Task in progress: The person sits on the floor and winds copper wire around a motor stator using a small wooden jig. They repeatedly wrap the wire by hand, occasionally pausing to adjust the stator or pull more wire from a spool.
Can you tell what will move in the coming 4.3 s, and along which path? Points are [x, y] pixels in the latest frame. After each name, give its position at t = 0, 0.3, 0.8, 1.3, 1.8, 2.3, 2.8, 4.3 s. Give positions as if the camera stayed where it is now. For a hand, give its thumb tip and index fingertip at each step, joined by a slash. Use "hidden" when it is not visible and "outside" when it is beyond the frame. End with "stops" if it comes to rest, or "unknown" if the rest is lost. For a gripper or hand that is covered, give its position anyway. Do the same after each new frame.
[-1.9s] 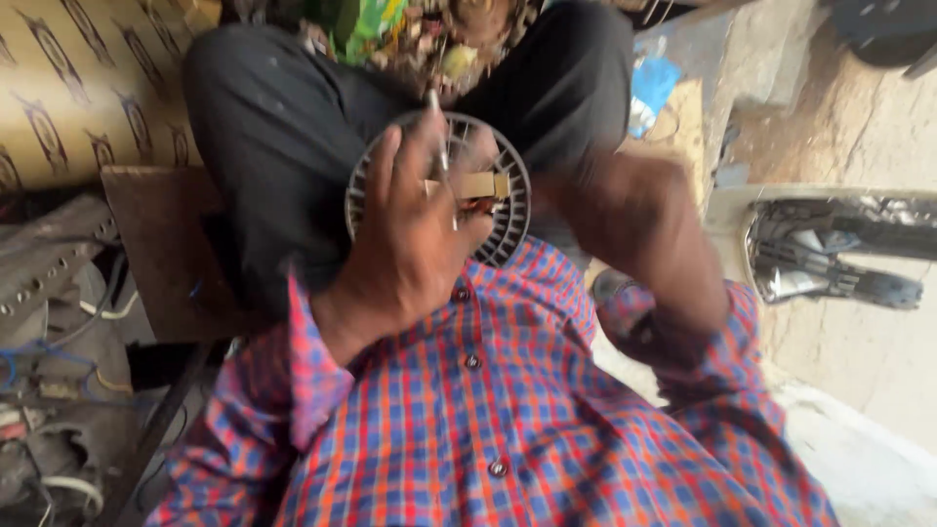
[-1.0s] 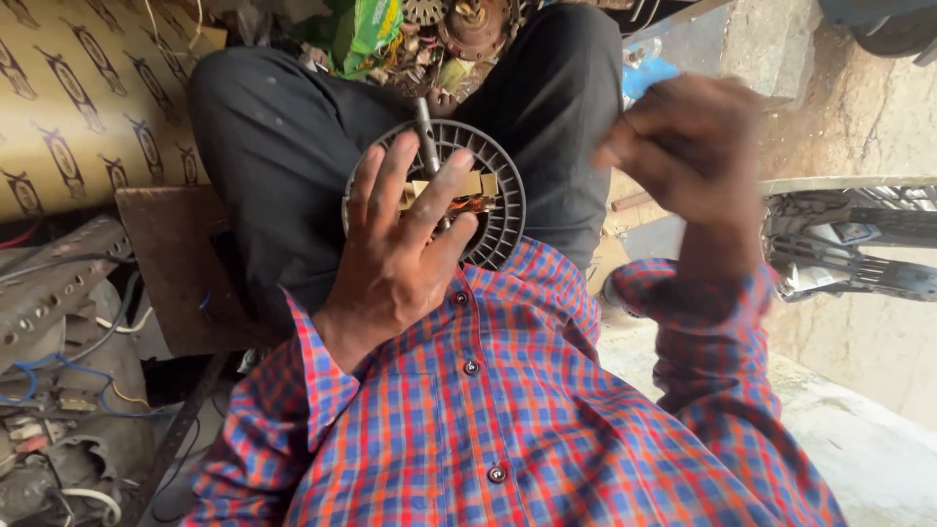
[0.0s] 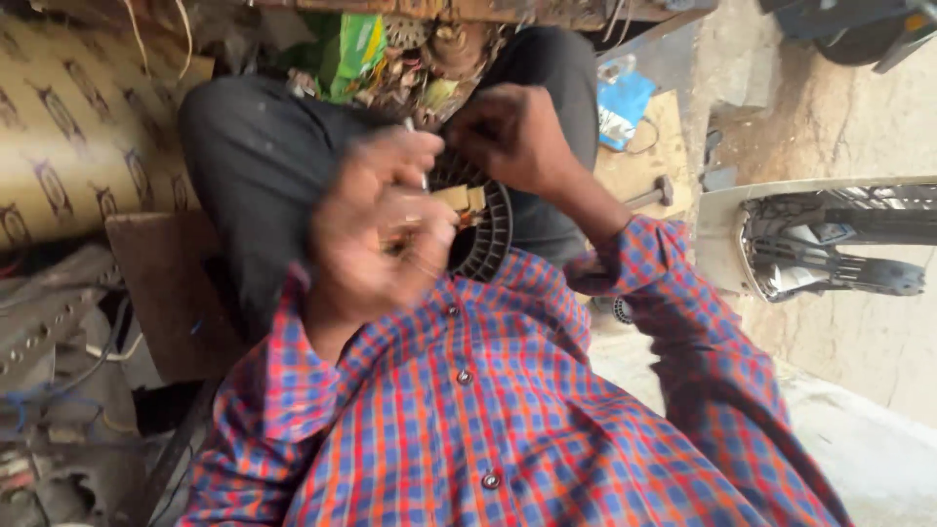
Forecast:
motor stator with shaft and copper windings: [447, 206] [417, 216] [433, 207] [428, 212] [408, 223] [440, 208] [421, 217] [435, 208]
small pale wire guide tube: hidden hidden hidden [565, 184] [505, 165] hidden hidden hidden
left hand: [433, 217]/[427, 215] [437, 173]/[432, 163] [448, 198]/[442, 186] [442, 244]/[443, 236] [439, 175]/[441, 163] [444, 193]/[439, 182] [437, 238]/[439, 225] [437, 238]/[449, 227]
right hand: [464, 129]/[468, 119] [457, 246]/[450, 225] [475, 89]/[485, 80] [525, 263]/[514, 247] [455, 223]/[476, 220] [475, 86]/[480, 80] [493, 177]/[487, 168] [465, 136]/[467, 130]

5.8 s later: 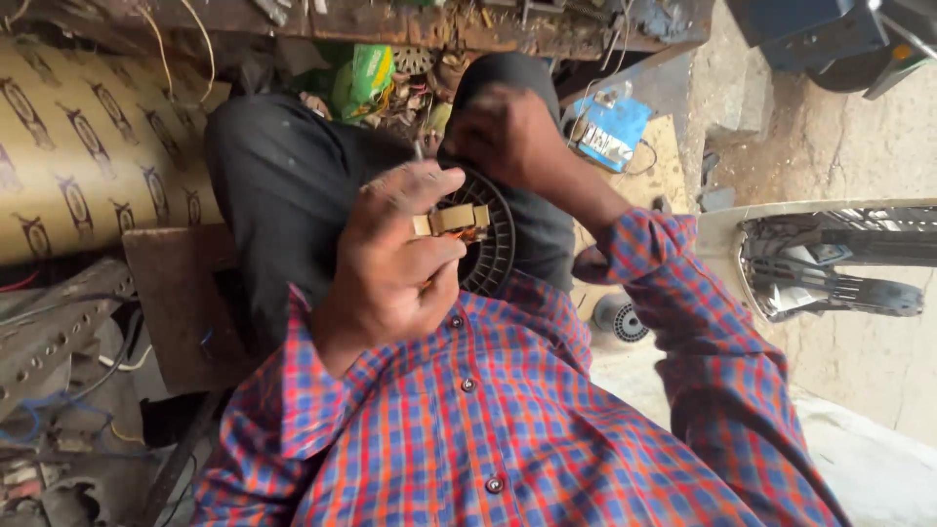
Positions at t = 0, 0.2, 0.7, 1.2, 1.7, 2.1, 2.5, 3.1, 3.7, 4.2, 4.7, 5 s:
motor stator with shaft and copper windings: [447, 222] [432, 230] [435, 228] [430, 231] [434, 230] [434, 228] [415, 231] [433, 227] [446, 225] [431, 229] [435, 228] [440, 222]
small pale wire guide tube: hidden [520, 44] hidden hidden hidden hidden [493, 162] [537, 68] hidden hidden [536, 68] [535, 221]
left hand: [440, 255]/[437, 247] [462, 153]/[443, 145] [448, 253]/[445, 244] [448, 195]/[447, 182] [459, 168]/[445, 158] [442, 255]/[439, 247] [446, 188]/[441, 173] [466, 170]/[442, 153] [435, 222]/[441, 214] [430, 204]/[438, 196] [464, 182]/[443, 164] [444, 235]/[450, 226]
right hand: [450, 143]/[459, 132] [466, 119]/[460, 107] [496, 182]/[494, 176] [487, 310]/[487, 302] [480, 117]/[484, 114] [496, 198]/[501, 188] [457, 237]/[464, 219] [478, 126]/[476, 132] [471, 112]/[470, 116] [500, 310]/[490, 304] [469, 132]/[475, 136] [510, 290]/[496, 278]

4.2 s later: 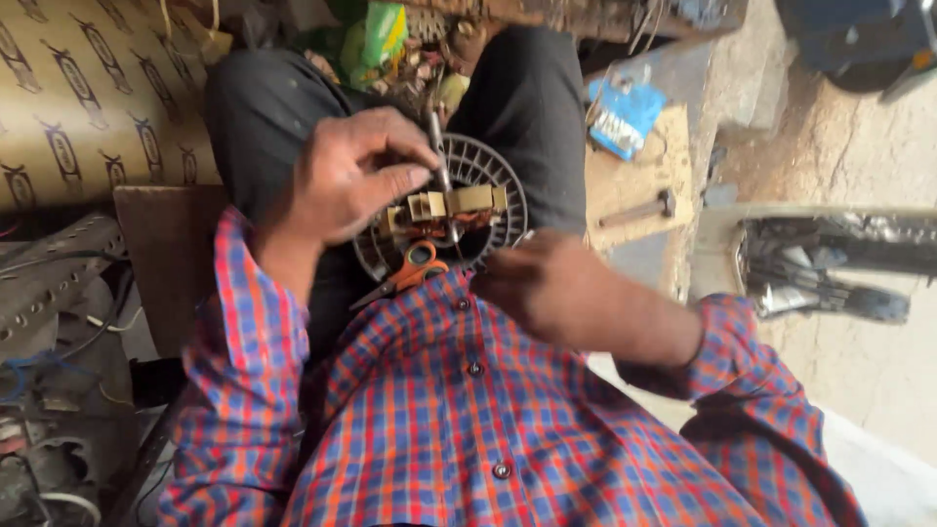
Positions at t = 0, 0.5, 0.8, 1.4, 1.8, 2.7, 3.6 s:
motor stator with shaft and copper windings: [445, 208] [447, 206] [456, 201] [452, 194] [483, 196] [567, 209] [441, 214]
small pale wire guide tube: hidden [568, 44] [553, 207] hidden hidden hidden hidden
left hand: [446, 182]/[454, 174] [481, 161]/[459, 140] [460, 215]/[465, 206] [453, 208]/[439, 151] [475, 166]/[467, 131] [579, 184]/[578, 160] [425, 237]/[416, 191]
right hand: [508, 296]/[499, 289] [490, 108]/[496, 112] [521, 277]/[508, 264] [527, 86]/[526, 94] [551, 156]/[504, 142] [612, 186]/[577, 164] [461, 235]/[461, 199]

